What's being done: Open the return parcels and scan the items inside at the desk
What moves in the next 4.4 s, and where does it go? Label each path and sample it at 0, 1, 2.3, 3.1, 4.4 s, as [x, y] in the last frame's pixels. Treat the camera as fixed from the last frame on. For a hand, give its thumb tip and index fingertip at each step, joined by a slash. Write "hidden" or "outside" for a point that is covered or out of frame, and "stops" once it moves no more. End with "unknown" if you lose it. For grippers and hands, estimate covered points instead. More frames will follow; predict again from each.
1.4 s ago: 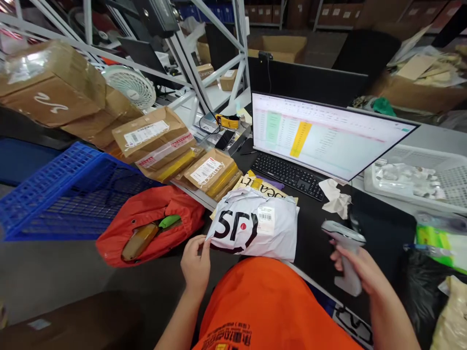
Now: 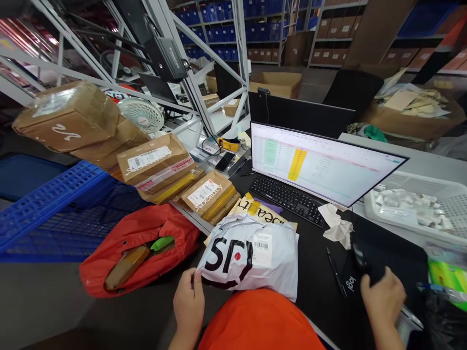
white SF plastic mailer: [250, 256] [254, 258] [272, 256] [269, 255] [276, 253]
black pen: [336, 271] [336, 271] [357, 285] [325, 301] [341, 308]
left hand: [197, 271]/[199, 273] [207, 282]/[211, 275] [236, 266]/[236, 272] [229, 262]/[229, 267] [252, 276]/[251, 284]
right hand: [367, 274]/[387, 268] [352, 254]/[362, 248] [350, 291]/[356, 292] [329, 314]/[317, 291] [251, 274]/[244, 264]

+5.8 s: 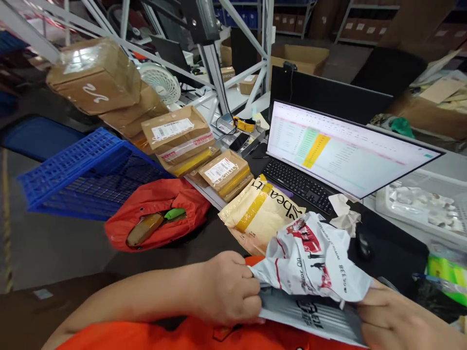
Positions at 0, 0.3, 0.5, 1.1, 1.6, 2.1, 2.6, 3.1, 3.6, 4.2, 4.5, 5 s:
white SF plastic mailer: [310, 272] [309, 237] [295, 223] [260, 215] [263, 214] [264, 213] [265, 214] [266, 214] [264, 221] stops
left hand: [268, 322]/[241, 308] [276, 244]/[259, 247] [277, 226]/[264, 230] [225, 208]/[223, 204] [255, 235]/[259, 231] [254, 237]/[259, 236] [252, 241]/[256, 242] [251, 238]/[255, 238] [249, 247]/[253, 248] [255, 232]/[246, 224] [251, 228]/[246, 233] [247, 217]/[245, 221]

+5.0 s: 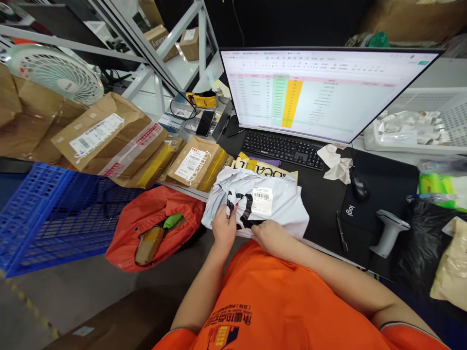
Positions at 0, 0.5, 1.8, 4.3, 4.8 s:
white SF plastic mailer: [255, 203] [258, 217] [262, 218] [215, 212] [242, 200]
white and cream inner pouch: hidden hidden hidden [283, 237] [262, 213]
left hand: [235, 206]/[235, 211] [201, 191]/[202, 197] [256, 265]/[251, 268] [220, 241]/[202, 209] [234, 215]/[231, 209]
right hand: [252, 238]/[255, 236] [296, 256]/[301, 262] [270, 239]/[253, 231] [285, 191]/[288, 186] [284, 183]/[281, 175]

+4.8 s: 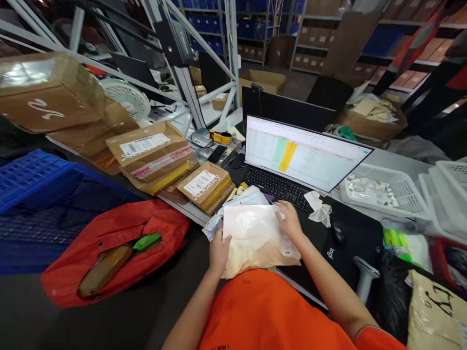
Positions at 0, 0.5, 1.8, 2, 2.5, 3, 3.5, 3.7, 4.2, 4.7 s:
gray barcode scanner: [365, 277] [365, 274] [336, 278] [353, 291] [382, 335] [342, 290] [360, 282] [363, 276] stops
white and cream inner pouch: [255, 238] [251, 231] [275, 237] [289, 224] [291, 225] [303, 230] [299, 232] [300, 232] [304, 235] [310, 233]
left hand: [229, 236]/[227, 230] [218, 229]/[219, 228] [263, 232]/[258, 230] [293, 208]/[286, 213] [336, 238]/[329, 237] [299, 220]/[300, 212] [276, 225]/[267, 213] [278, 224]/[272, 217] [282, 228]/[276, 221] [292, 236]/[286, 236]
right hand: [278, 212]/[276, 206] [355, 274]/[358, 276] [325, 282]/[322, 274] [339, 290]/[337, 282] [364, 327]/[361, 319] [341, 286]/[336, 287] [348, 277]/[353, 283] [355, 273]/[357, 280] [341, 246]/[353, 239] [333, 232]/[337, 225]

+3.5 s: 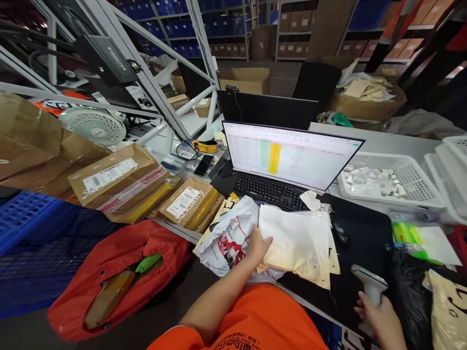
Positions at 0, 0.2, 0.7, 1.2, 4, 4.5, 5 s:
gray barcode scanner: [371, 294] [374, 283] [369, 282] stops
white SF plastic mailer: [229, 241] [229, 241] [229, 241] [229, 241] hidden hidden outside
white and cream inner pouch: [296, 243] [297, 243] [302, 245] [303, 249] hidden hidden hidden
left hand: [270, 238]/[260, 225] [272, 237]/[266, 229] [277, 240]/[271, 232] [281, 257]/[277, 255] unknown
right hand: [356, 290]/[363, 295] [364, 282]/[367, 288] [344, 254]/[358, 244] [335, 236]/[339, 227] unknown

